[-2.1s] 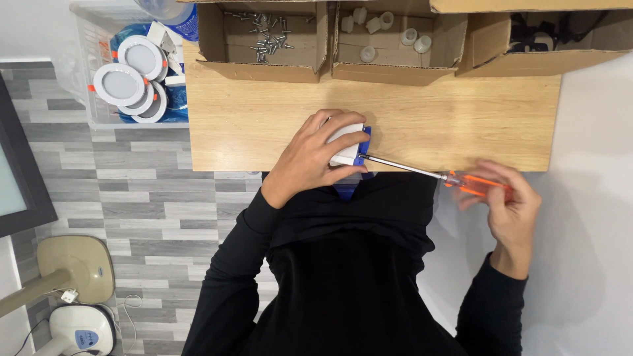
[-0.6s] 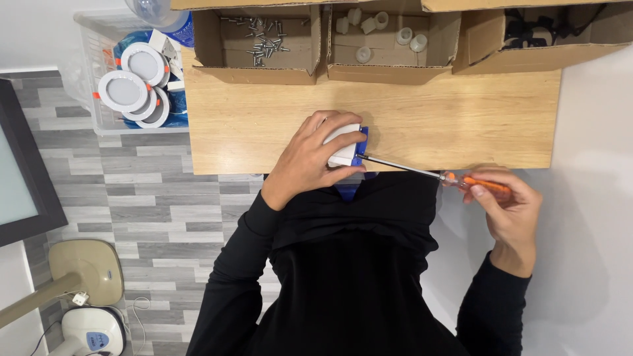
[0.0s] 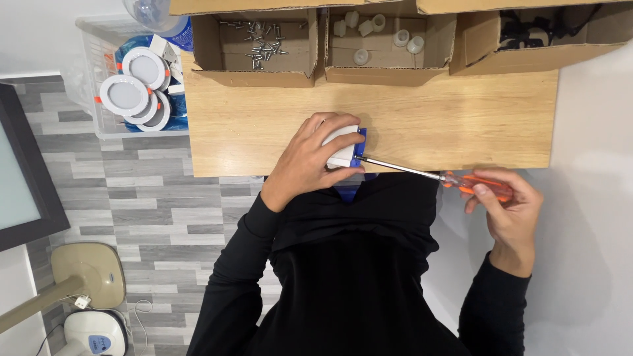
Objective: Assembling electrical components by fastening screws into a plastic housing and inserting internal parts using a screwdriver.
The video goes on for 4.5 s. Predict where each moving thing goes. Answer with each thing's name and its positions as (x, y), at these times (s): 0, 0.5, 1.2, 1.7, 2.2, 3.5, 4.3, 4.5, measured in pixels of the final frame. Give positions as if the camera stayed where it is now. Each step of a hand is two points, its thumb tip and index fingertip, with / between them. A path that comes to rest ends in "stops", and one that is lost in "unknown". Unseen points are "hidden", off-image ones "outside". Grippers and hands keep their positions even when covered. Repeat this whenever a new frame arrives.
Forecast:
orange-handled screwdriver: (439, 177) (439, 179) (442, 175) (442, 176) (440, 178) (465, 177) (469, 170) (464, 173)
small silver screw: (356, 157) (357, 157) (358, 157) (357, 156) (357, 157) (337, 106) hidden hidden
left hand: (367, 168)/(361, 139) (367, 167)/(361, 138) (367, 173)/(363, 138) (354, 160)/(361, 139) (357, 159)/(361, 138) (334, 110)/(329, 103) (373, 162)/(363, 124) (374, 165)/(363, 134)
right hand: (476, 185)/(478, 176) (483, 178)/(468, 180) (465, 201)/(481, 171) (473, 192)/(481, 183) (479, 177)/(474, 177) (492, 202)/(511, 193) (520, 185)/(524, 179) (516, 189)/(521, 182)

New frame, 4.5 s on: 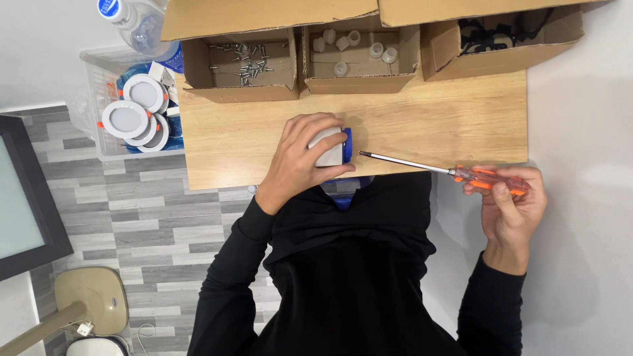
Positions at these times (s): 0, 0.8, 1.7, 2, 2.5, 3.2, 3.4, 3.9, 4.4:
orange-handled screwdriver: (447, 171) (434, 176) (431, 176) stops
left hand: (357, 167)/(344, 138) (352, 168)/(348, 157) (348, 167)/(354, 156) (347, 167)/(353, 157) (344, 166)/(353, 157) stops
right hand: (496, 183)/(501, 176) (485, 185)/(487, 178) (477, 174)/(470, 175) (464, 188)/(477, 178) (467, 176)/(469, 169) (464, 177)/(472, 169) (459, 185)/(472, 169) (466, 182)/(477, 169) (468, 175)/(473, 163)

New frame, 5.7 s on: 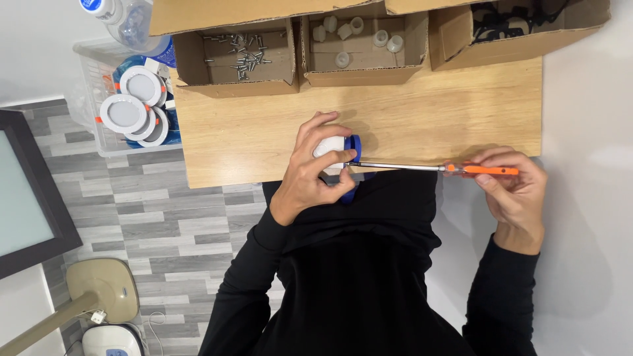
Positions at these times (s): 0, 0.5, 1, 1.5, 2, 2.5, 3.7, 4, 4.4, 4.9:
orange-handled screwdriver: (437, 168) (437, 171) (449, 175) (457, 169) (457, 155) (456, 167) (441, 169) (439, 168) stops
small silver screw: (348, 164) (348, 164) (352, 165) (275, 72) hidden hidden hidden hidden hidden hidden
left hand: (346, 165)/(354, 159) (348, 164)/(354, 158) (355, 163)/(352, 160) (276, 78)/(267, 82) (353, 168)/(342, 131) (360, 169)/(351, 148) (355, 166)/(359, 151) stops
right hand: (477, 177)/(485, 167) (482, 169)/(478, 165) (497, 185)/(498, 174) (512, 185)/(510, 174) (506, 183)/(509, 167) (518, 174)/(516, 170) (484, 172)/(481, 165) (477, 182)/(485, 169) (474, 175)/(474, 168) (485, 159)/(475, 166)

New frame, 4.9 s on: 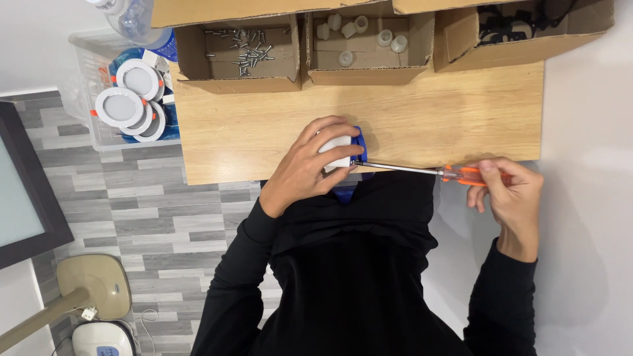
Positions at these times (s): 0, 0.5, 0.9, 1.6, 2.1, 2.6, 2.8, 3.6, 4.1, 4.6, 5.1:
orange-handled screwdriver: (436, 172) (438, 170) (440, 168) (441, 169) (443, 167) (443, 168) (442, 168) (441, 169) (453, 170) (473, 148) (451, 108)
small silver screw: (353, 162) (354, 162) (355, 163) (355, 161) (355, 162) (355, 161) (355, 161) (353, 162) (357, 161) (312, 99) hidden
left hand: (355, 164)/(362, 151) (356, 164)/(362, 151) (356, 164)/(362, 151) (357, 163)/(362, 151) (353, 162)/(359, 153) (352, 162)/(359, 155) (353, 162)/(359, 155) (354, 162)/(359, 156) (360, 162)/(360, 155) (307, 105)/(303, 104) (342, 205)/(344, 200)
right hand: (485, 162)/(475, 169) (484, 165)/(474, 161) (472, 183)/(488, 168) (489, 164)/(480, 159) (478, 182)/(488, 161) (480, 177)/(493, 167) (481, 176)/(486, 160) (488, 161)/(481, 163) (492, 185)/(503, 181) (512, 165)/(523, 162) (487, 121)/(496, 119)

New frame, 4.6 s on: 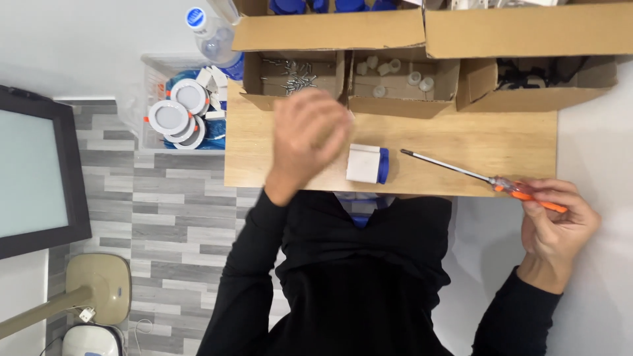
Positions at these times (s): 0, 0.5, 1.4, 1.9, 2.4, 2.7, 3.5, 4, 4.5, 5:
orange-handled screwdriver: (489, 180) (470, 141) (464, 147) stops
left hand: (347, 120)/(343, 119) (358, 226)/(360, 222) (363, 233)/(357, 239) (363, 237)/(362, 240) (360, 241)/(358, 244) (362, 235)/(360, 239) (358, 238)/(356, 239) (360, 230)/(355, 236) (359, 237)/(355, 239) (357, 241)/(354, 241)
right hand: (526, 198)/(536, 196) (502, 155)/(510, 153) (499, 160)/(508, 152) (494, 163)/(500, 154) stops

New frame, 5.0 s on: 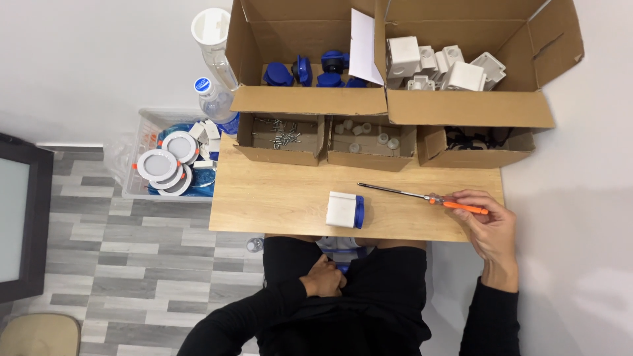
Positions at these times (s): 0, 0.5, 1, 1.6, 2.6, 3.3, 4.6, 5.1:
orange-handled screwdriver: (425, 197) (424, 198) (423, 198) (422, 198) (423, 199) (418, 197) (411, 195) (411, 195)
left hand: (339, 293)/(336, 293) (340, 287)/(340, 290) (347, 286)/(345, 291) (345, 291)/(347, 291) (343, 285)/(342, 289) (343, 289)/(346, 281) (364, 232)/(365, 200) (361, 230)/(355, 195)

